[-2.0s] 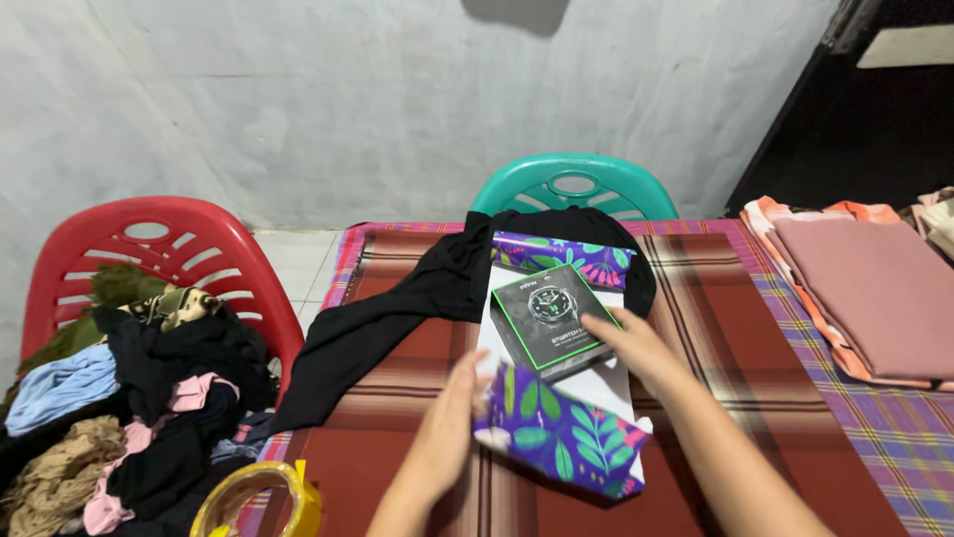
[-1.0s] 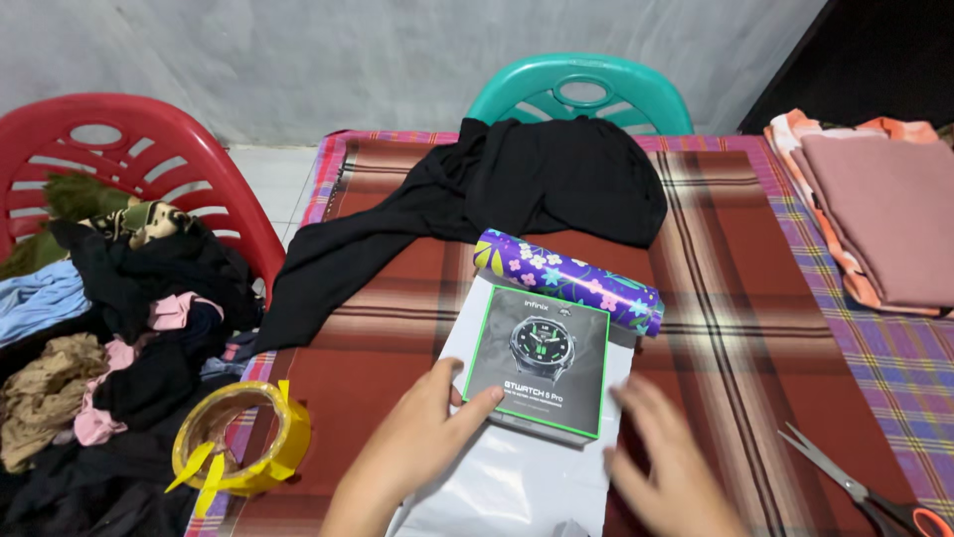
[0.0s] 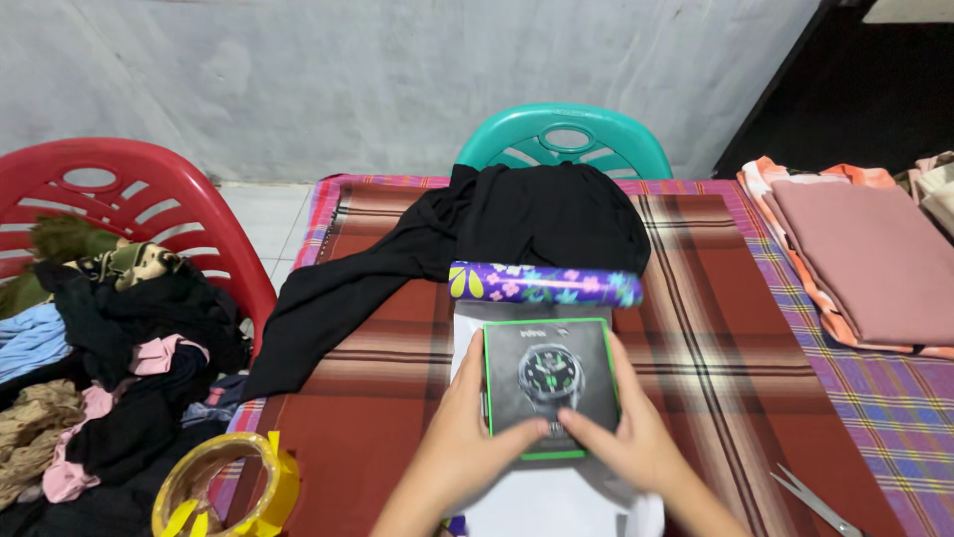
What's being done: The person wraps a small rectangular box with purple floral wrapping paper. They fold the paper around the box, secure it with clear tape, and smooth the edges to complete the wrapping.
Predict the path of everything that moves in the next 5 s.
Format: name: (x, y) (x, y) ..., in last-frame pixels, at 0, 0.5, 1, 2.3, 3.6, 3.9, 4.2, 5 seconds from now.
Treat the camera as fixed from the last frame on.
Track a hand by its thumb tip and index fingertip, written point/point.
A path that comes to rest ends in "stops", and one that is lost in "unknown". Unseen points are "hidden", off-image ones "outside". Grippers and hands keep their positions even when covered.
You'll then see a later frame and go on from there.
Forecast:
black smartwatch box: (550, 388) (570, 455) (562, 464) (551, 466) (572, 428) (552, 425) (553, 435) (551, 444)
purple floral wrapping paper: (549, 470) (533, 380) stops
yellow tape roll: (227, 489) (227, 489) (227, 489) (227, 489) (227, 489) (227, 489) (246, 477) (242, 479)
small yellow tape strip: (274, 446) (274, 446) (274, 446) (274, 446) (274, 446) (274, 446) (273, 441) (268, 427)
left hand: (539, 424)/(474, 327) (545, 523)/(505, 429) outside/(532, 436) (564, 532)/(553, 462) (197, 519)/(189, 493) (199, 465)/(189, 435) (266, 440)/(270, 423) (284, 432)/(264, 414)
right hand: (562, 417)/(602, 328) (616, 487)/(620, 403) (580, 431)/(583, 375) (600, 472)/(585, 454) (590, 465)/(609, 439) (570, 460)/(590, 437) (569, 472)/(593, 446) (560, 488)/(582, 458)

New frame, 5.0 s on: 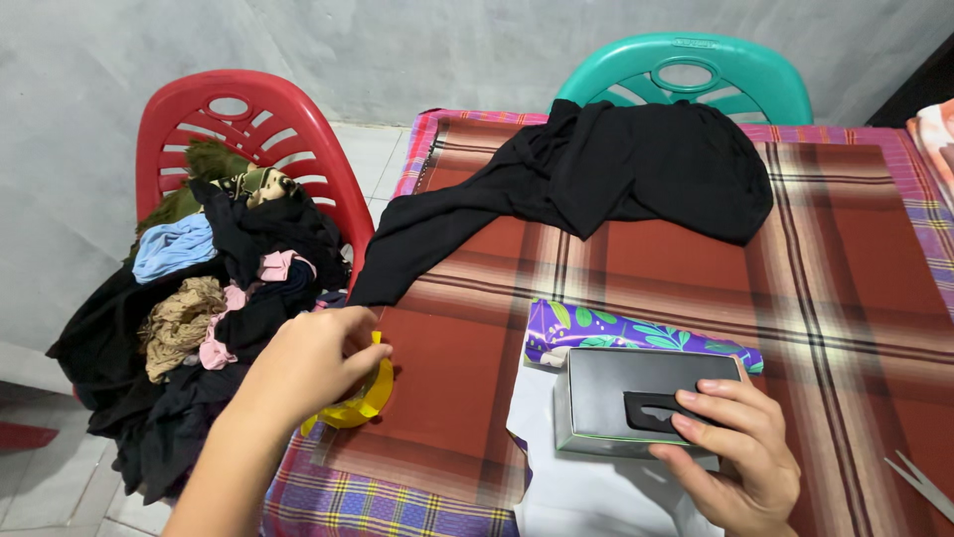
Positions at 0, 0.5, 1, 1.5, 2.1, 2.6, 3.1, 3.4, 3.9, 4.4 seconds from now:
black smartwatch box: (645, 401) (641, 401) (643, 403) (650, 404) (646, 407) (651, 405) (665, 416) stops
yellow tape roll: (352, 385) (370, 386) (387, 381) (358, 366) (359, 379) (368, 388) stops
small yellow tape strip: (376, 343) hidden hidden hidden hidden (653, 439) (670, 453) (671, 448) (670, 441) (670, 437)
left hand: (388, 350)/(370, 332) (377, 341)/(368, 339) (408, 366)/(410, 347) (425, 375)/(429, 354) (444, 397)/(455, 373) (638, 446)/(622, 351) (671, 453)/(674, 371) (679, 446)/(693, 370) (675, 443)/(695, 364) (666, 441)/(671, 339)
right hand: (650, 446)/(680, 420) (647, 447)/(680, 425) (648, 452)/(682, 428) (657, 454)/(672, 414) (654, 457)/(663, 432) (656, 458)/(674, 443) (680, 460)/(684, 448) (679, 469)/(688, 450) (662, 466)/(688, 452) (668, 458)/(692, 457)

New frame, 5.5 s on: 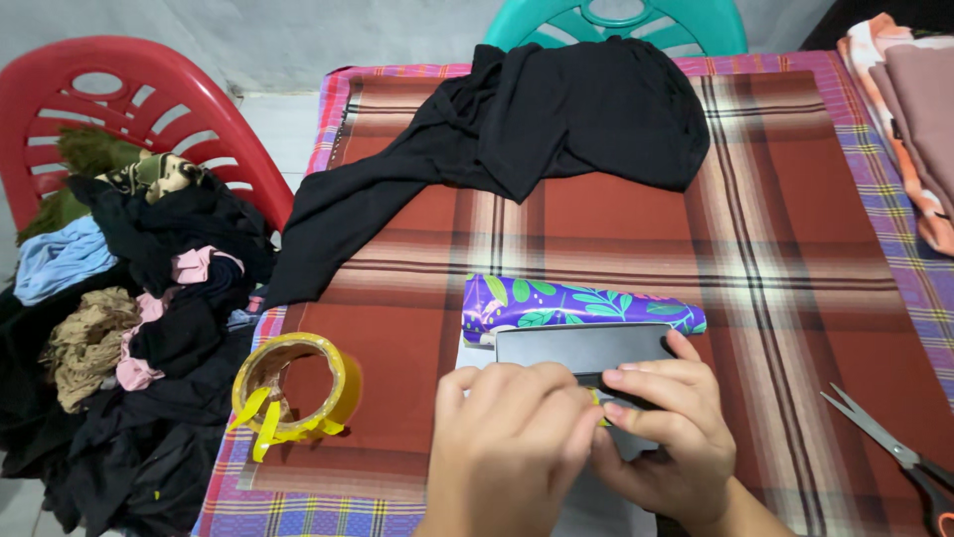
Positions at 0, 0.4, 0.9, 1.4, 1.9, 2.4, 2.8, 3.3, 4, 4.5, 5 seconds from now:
black smartwatch box: (581, 370) (581, 368) (576, 369) (578, 384) (578, 391) (560, 381) (552, 374) (570, 382) (572, 379) (596, 375) (601, 413)
purple floral wrapping paper: (574, 306) (574, 306) (574, 306) (574, 306) (574, 306) (574, 306) (574, 306) (574, 306) (537, 301) (501, 395) (585, 299)
small yellow tape strip: (598, 406) (596, 406) (592, 403) (592, 415) (586, 419) (581, 411) (568, 410) (586, 399) (587, 397) (610, 382) (601, 343)
left hand: (594, 422)/(582, 399) (583, 433)/(584, 389) (600, 427)/(578, 392) (584, 448)/(579, 410) (575, 454)/(567, 406) (571, 442)/(547, 400) (570, 444)/(544, 396) (489, 444)/(460, 362) (450, 391)/(462, 354) (517, 324)/(524, 283) (511, 281)/(505, 241)
right hand: (590, 419)/(615, 415) (588, 419)/(614, 412) (616, 423)/(617, 411) (632, 423)/(625, 409) (623, 424)/(624, 392) (595, 423)/(585, 394) (585, 428)/(576, 399) (590, 448)/(597, 384) (607, 436)/(582, 385) (617, 433)/(623, 386) (631, 353)/(621, 340)

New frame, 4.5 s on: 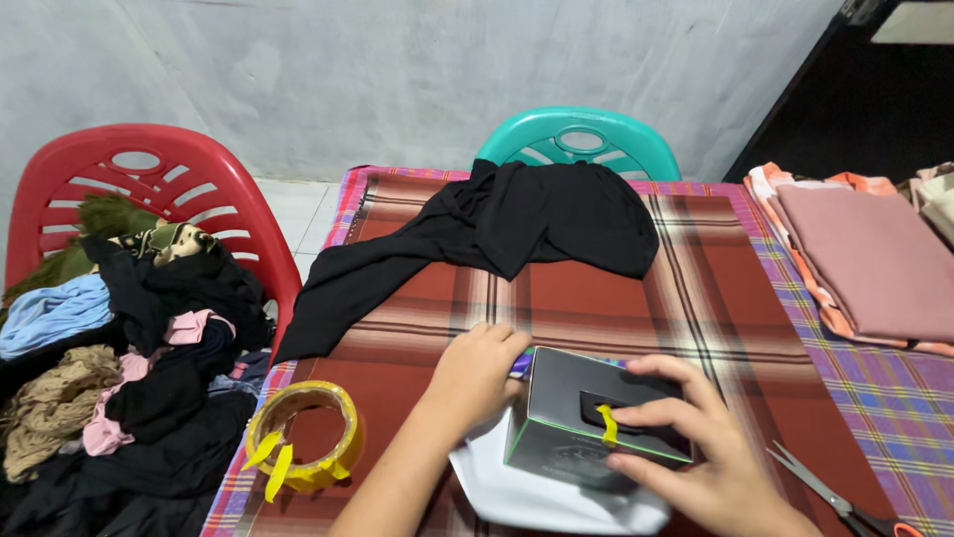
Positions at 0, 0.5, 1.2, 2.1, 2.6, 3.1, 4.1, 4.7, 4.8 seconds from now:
black smartwatch box: (596, 418) (595, 464) (631, 426) (627, 382) (617, 397) (627, 408) (614, 384) (595, 378) (593, 379)
purple floral wrapping paper: (499, 455) (578, 361) (558, 368) (613, 470) (620, 485) (568, 372) (604, 483) (599, 481) (598, 477)
small yellow tape strip: (608, 424) (592, 400) hidden hidden hidden hidden hidden hidden hidden
left hand: (519, 382)/(526, 346) (520, 341)/(518, 307) (618, 511)/(631, 416) (633, 439)/(599, 343) (608, 454)/(596, 353) (604, 475)/(606, 368) (596, 448)/(596, 343) (575, 438)/(580, 334) (573, 439)/(576, 338)
right hand: (616, 469)/(619, 426) (620, 406)/(608, 399) (616, 356)/(599, 369) (647, 529)/(631, 510) outside (640, 412)/(602, 348) (683, 495)/(676, 450) (695, 517)/(680, 505) (699, 518)/(681, 504)

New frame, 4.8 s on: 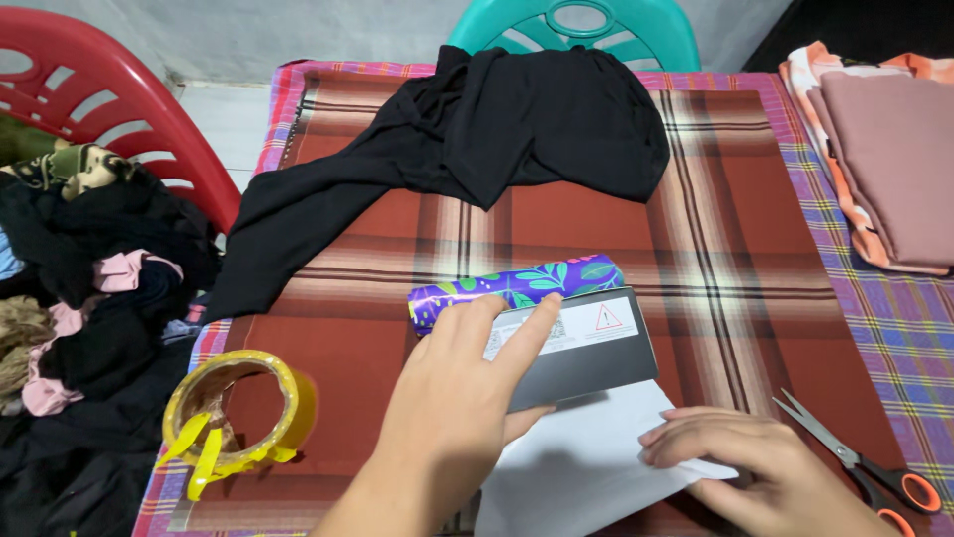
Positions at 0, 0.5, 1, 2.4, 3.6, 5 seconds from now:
black smartwatch box: (569, 349) (545, 303) (584, 291) (597, 300) (595, 299) (600, 285)
purple floral wrapping paper: (578, 437) (561, 401) (568, 393) (573, 392) (574, 376) (615, 324)
left hand: (545, 417)/(549, 301) (529, 372)/(525, 256) (565, 355)/(577, 244) (569, 361)/(592, 250) (539, 306)/(513, 194) (574, 303)/(561, 288)
right hand: (687, 484)/(667, 469) (691, 485)/(664, 479) (690, 492)/(672, 480) (643, 339)/(620, 295) (598, 356)/(594, 261) (698, 344)/(591, 265)

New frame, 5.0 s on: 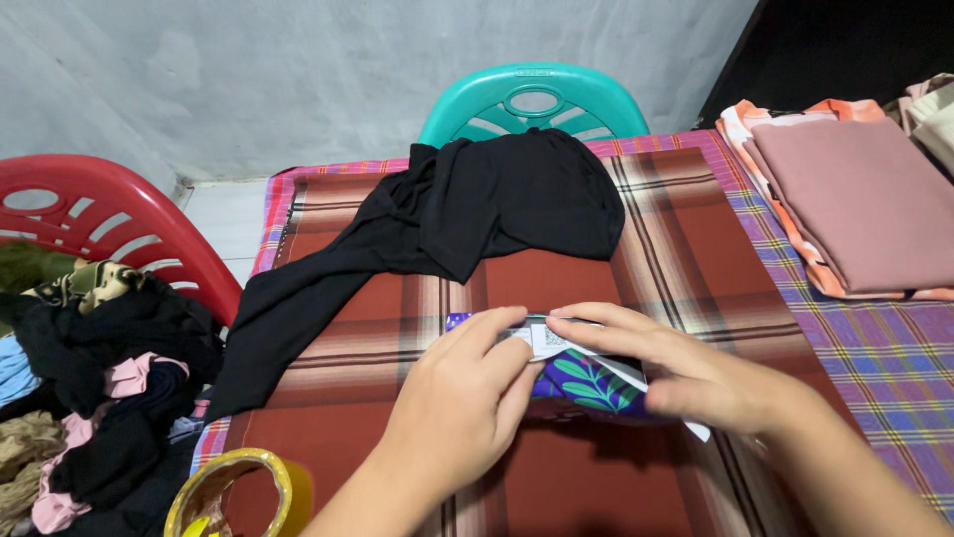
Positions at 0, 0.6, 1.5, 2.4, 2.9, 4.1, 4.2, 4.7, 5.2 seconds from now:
black smartwatch box: (559, 351) (563, 347) (559, 341) (528, 350) (528, 350) (534, 351) (532, 349) (532, 346) (528, 337)
purple floral wrapping paper: (578, 388) (568, 385) (576, 371) (516, 384) (519, 388) (547, 310) (550, 303) (550, 293) (575, 297)
left hand: (538, 370)/(525, 356) (528, 362)/(522, 341) (524, 348)/(512, 330) (488, 286)/(496, 295) (520, 335)/(544, 313) (529, 273)/(577, 220) (534, 282)/(574, 208) (556, 230)/(572, 203) (587, 253)/(591, 235)
right hand: (650, 406)/(553, 329) (616, 380)/(614, 361) (574, 452)/(563, 396) (529, 433)/(533, 317) (522, 435)/(528, 318) (521, 434)/(531, 320) (521, 434)/(531, 320) (517, 420)/(527, 312) (519, 419)/(531, 310)

